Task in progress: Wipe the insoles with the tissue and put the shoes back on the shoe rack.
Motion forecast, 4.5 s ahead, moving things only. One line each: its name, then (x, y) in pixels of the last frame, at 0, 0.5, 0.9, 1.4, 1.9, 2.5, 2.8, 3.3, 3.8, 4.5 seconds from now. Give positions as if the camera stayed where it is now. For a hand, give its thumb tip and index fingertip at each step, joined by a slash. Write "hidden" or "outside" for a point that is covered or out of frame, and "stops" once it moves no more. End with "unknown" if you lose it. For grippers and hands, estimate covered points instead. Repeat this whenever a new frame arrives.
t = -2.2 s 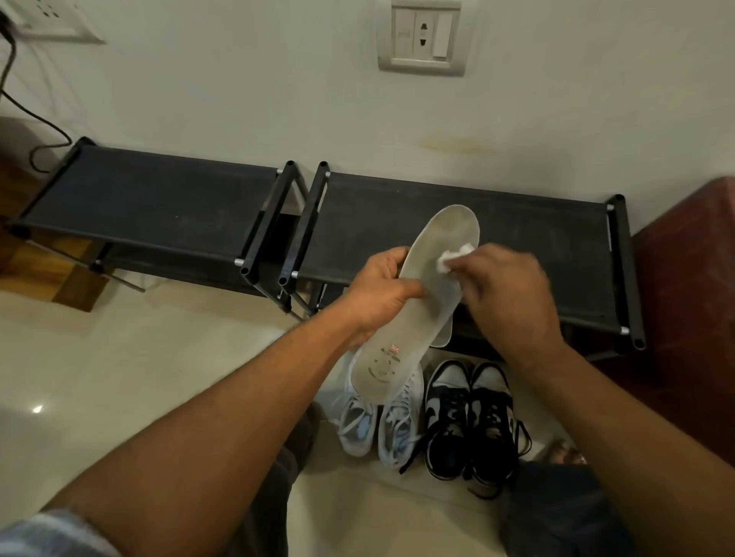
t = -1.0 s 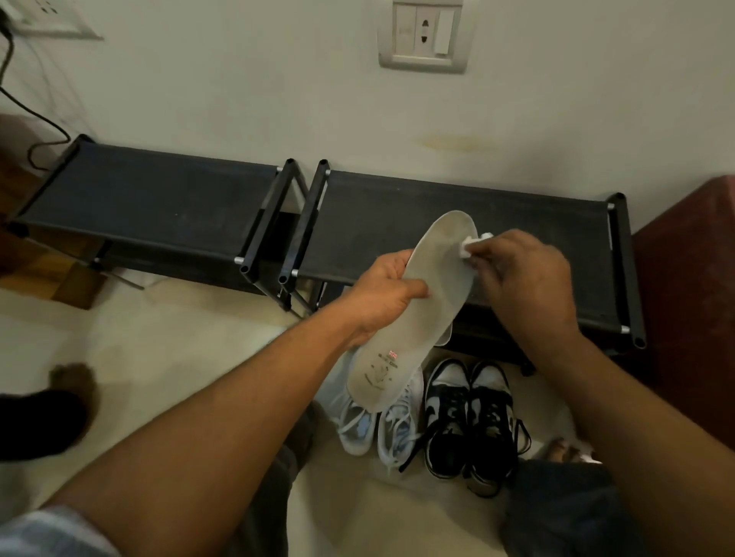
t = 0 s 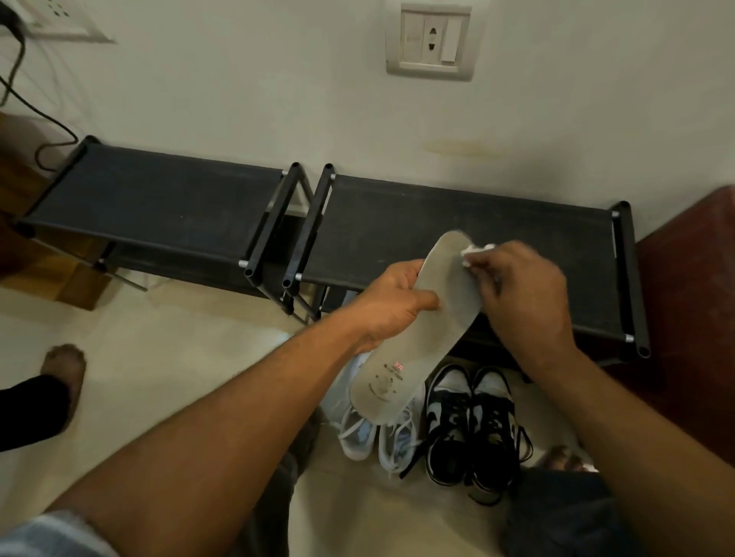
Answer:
white tissue: (474, 251) (459, 259) (466, 252) (464, 251) (439, 272) (443, 270) (450, 264) (461, 256) (480, 245) (476, 255)
left hand: (433, 306)/(450, 287) (435, 309)/(454, 278) (438, 309)/(456, 280) (438, 310)/(458, 282) (435, 317)/(457, 291) (440, 320)/(459, 290) (440, 318)/(463, 275) (443, 317)/(465, 266) (441, 314)/(464, 262) (435, 305)/(453, 251)
right hand: (480, 266)/(476, 252) (461, 277)/(455, 263) (470, 267)/(465, 255) (469, 267)/(465, 256) (442, 297)/(434, 283) (449, 292)/(440, 279) (454, 286)/(446, 275) (463, 276)/(457, 265) (484, 262)/(480, 251) (478, 270)/(474, 259)

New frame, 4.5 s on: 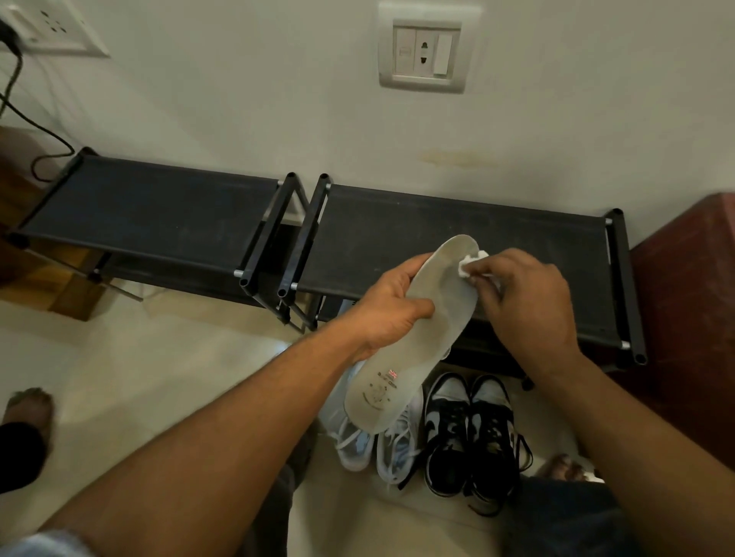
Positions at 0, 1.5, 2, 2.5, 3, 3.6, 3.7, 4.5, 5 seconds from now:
gray insole: (418, 334) (420, 340) (421, 343) (419, 344) (417, 337) (420, 342) (417, 332) (424, 348) (419, 333)
white tissue: (471, 263) (477, 255) (480, 252) (461, 261) (476, 256) (480, 252) (484, 252) (486, 254) (461, 260)
left hand: (430, 313)/(448, 259) (431, 317)/(457, 263) (436, 322)/(462, 271) (435, 322)/(459, 271) (430, 316)/(454, 262) (435, 318)/(459, 266) (428, 311)/(450, 256) (436, 329)/(465, 277) (430, 313)/(452, 260)
right hand: (473, 278)/(469, 267) (480, 271)/(477, 260) (483, 269)/(480, 260) (464, 283)/(459, 272) (480, 272)/(475, 260) (484, 270)/(478, 258) (489, 268)/(482, 256) (488, 268)/(482, 260) (467, 282)/(460, 270)

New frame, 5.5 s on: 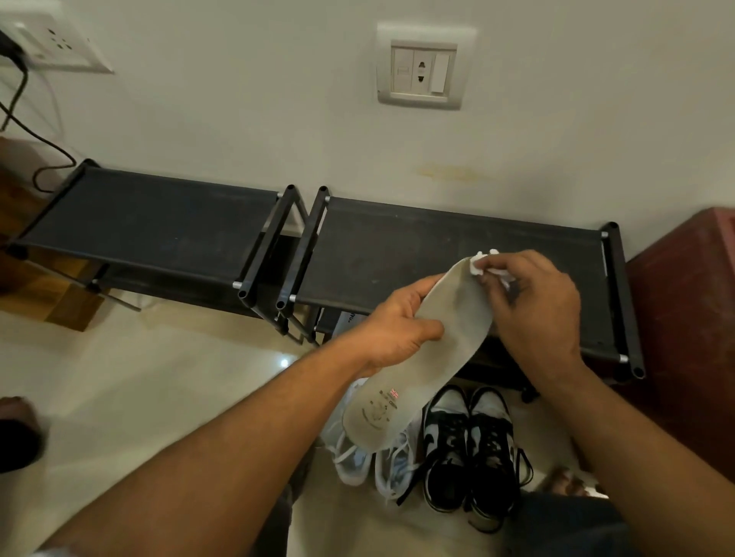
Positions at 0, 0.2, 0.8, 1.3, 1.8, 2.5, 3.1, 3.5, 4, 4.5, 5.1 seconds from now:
gray insole: (423, 354) (418, 352) (417, 349) (417, 348) (421, 353) (419, 353) (422, 354) (416, 356) (420, 358) (418, 349) (423, 313)
white tissue: (483, 263) (447, 279) (469, 268) (469, 278) (479, 269) (478, 270) (486, 266) (456, 277) (479, 265) (474, 279) (471, 331)
left hand: (435, 332)/(460, 279) (436, 333)/(456, 282) (431, 328)/(454, 276) (430, 325)/(454, 272) (434, 329)/(456, 278) (432, 328)/(451, 277) (433, 330)/(454, 277) (432, 330)/(451, 281) (433, 333)/(458, 285) (427, 323)/(446, 274) (417, 290)/(411, 254)
right hand: (486, 275)/(483, 265) (452, 301)/(443, 290) (474, 288)/(467, 278) (471, 294)/(466, 284) (483, 282)/(477, 271) (483, 281)/(476, 274) (490, 276)/(486, 266) (459, 297)/(452, 288) (485, 276)/(478, 268) (476, 291)/(470, 283) (472, 306)/(459, 324)

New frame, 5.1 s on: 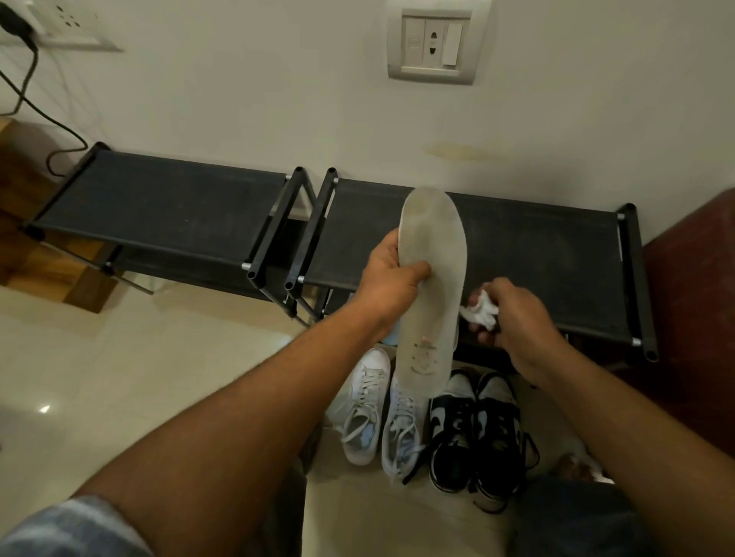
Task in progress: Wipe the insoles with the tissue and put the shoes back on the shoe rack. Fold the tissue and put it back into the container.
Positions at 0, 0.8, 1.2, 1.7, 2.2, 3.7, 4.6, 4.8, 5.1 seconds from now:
gray insole: (432, 293) (463, 378) (489, 417) (506, 362) (492, 343) (495, 337) (500, 344) stops
white tissue: (480, 311) hidden hidden hidden hidden (515, 338) (482, 277) (479, 273) (468, 259)
left hand: (426, 270)/(420, 233) (435, 326)/(438, 316) (457, 349)/(455, 327) (444, 345)/(445, 326) (427, 348)/(431, 328) (428, 349)/(433, 333) (457, 283)/(460, 270) (456, 277)/(460, 273) (440, 261)/(443, 259)
right hand: (482, 286)/(468, 304) (471, 411)/(466, 403) (501, 453)/(497, 439) (510, 387)/(513, 381) (500, 339)/(509, 339) (507, 346)/(513, 348) (462, 296)/(469, 251) (459, 292)/(463, 248) (480, 268)/(477, 257)

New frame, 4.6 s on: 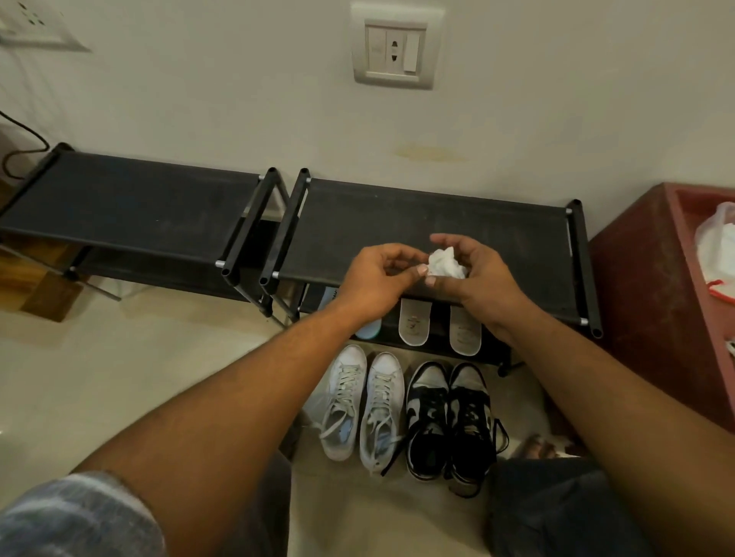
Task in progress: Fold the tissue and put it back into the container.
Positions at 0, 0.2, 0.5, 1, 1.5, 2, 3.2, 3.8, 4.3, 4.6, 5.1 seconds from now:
white tissue: (444, 265) (442, 261) (431, 249) (420, 255) (414, 262) (406, 254) (425, 253) (421, 232) (410, 260) (412, 265) (429, 255)
left hand: (422, 271)/(424, 260) (421, 267)/(425, 262) (406, 252)/(409, 250) (400, 251)/(405, 248) (408, 251)/(410, 248) (386, 232)/(383, 241) (413, 254)/(412, 262) (384, 230)/(388, 243) (406, 254)/(410, 247) (403, 251)/(413, 256) (424, 253)/(412, 243)
right hand: (427, 283)/(432, 241) (424, 279)/(427, 239) (442, 256)/(439, 247) (424, 262)/(423, 242) (420, 263)/(420, 266) (426, 263)/(422, 263) (425, 251)/(419, 258) (456, 237)/(450, 236) (459, 218)/(435, 231) (430, 254)/(426, 252) (445, 245)/(445, 248)

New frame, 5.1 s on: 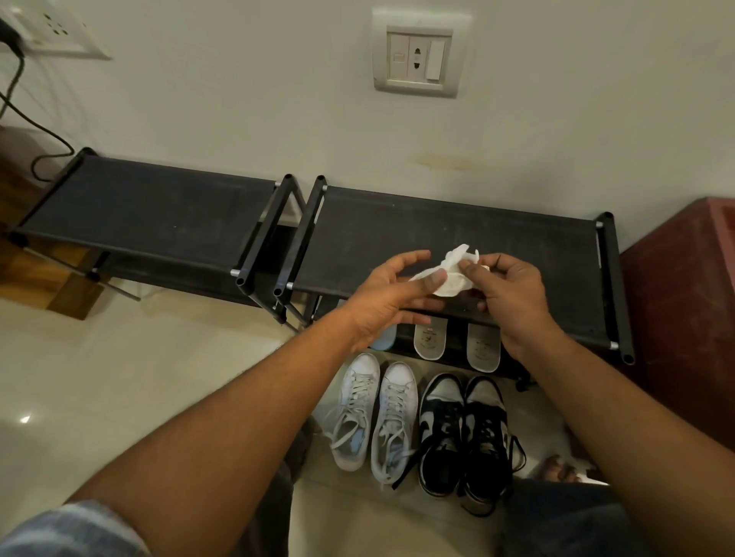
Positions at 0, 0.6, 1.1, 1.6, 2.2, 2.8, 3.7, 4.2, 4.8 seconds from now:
white tissue: (449, 272) (429, 255) (432, 261) (445, 261) (415, 247) (421, 255) (445, 276) (431, 260) (428, 261)
left hand: (445, 273)/(432, 258) (397, 252)/(410, 251) (387, 231)/(409, 251) (410, 253)/(414, 255) (391, 238)/(397, 241) (381, 238)/(390, 245) (419, 259)/(421, 262) (413, 253)/(398, 258) (388, 229)/(401, 249)
right hand: (467, 262)/(467, 265) (459, 264)/(453, 263) (465, 261)/(457, 259) (471, 265)/(471, 260) (469, 256)/(461, 256) (438, 269)/(445, 275) (451, 259)/(446, 255) (415, 283)/(426, 252) (450, 265)/(449, 259)

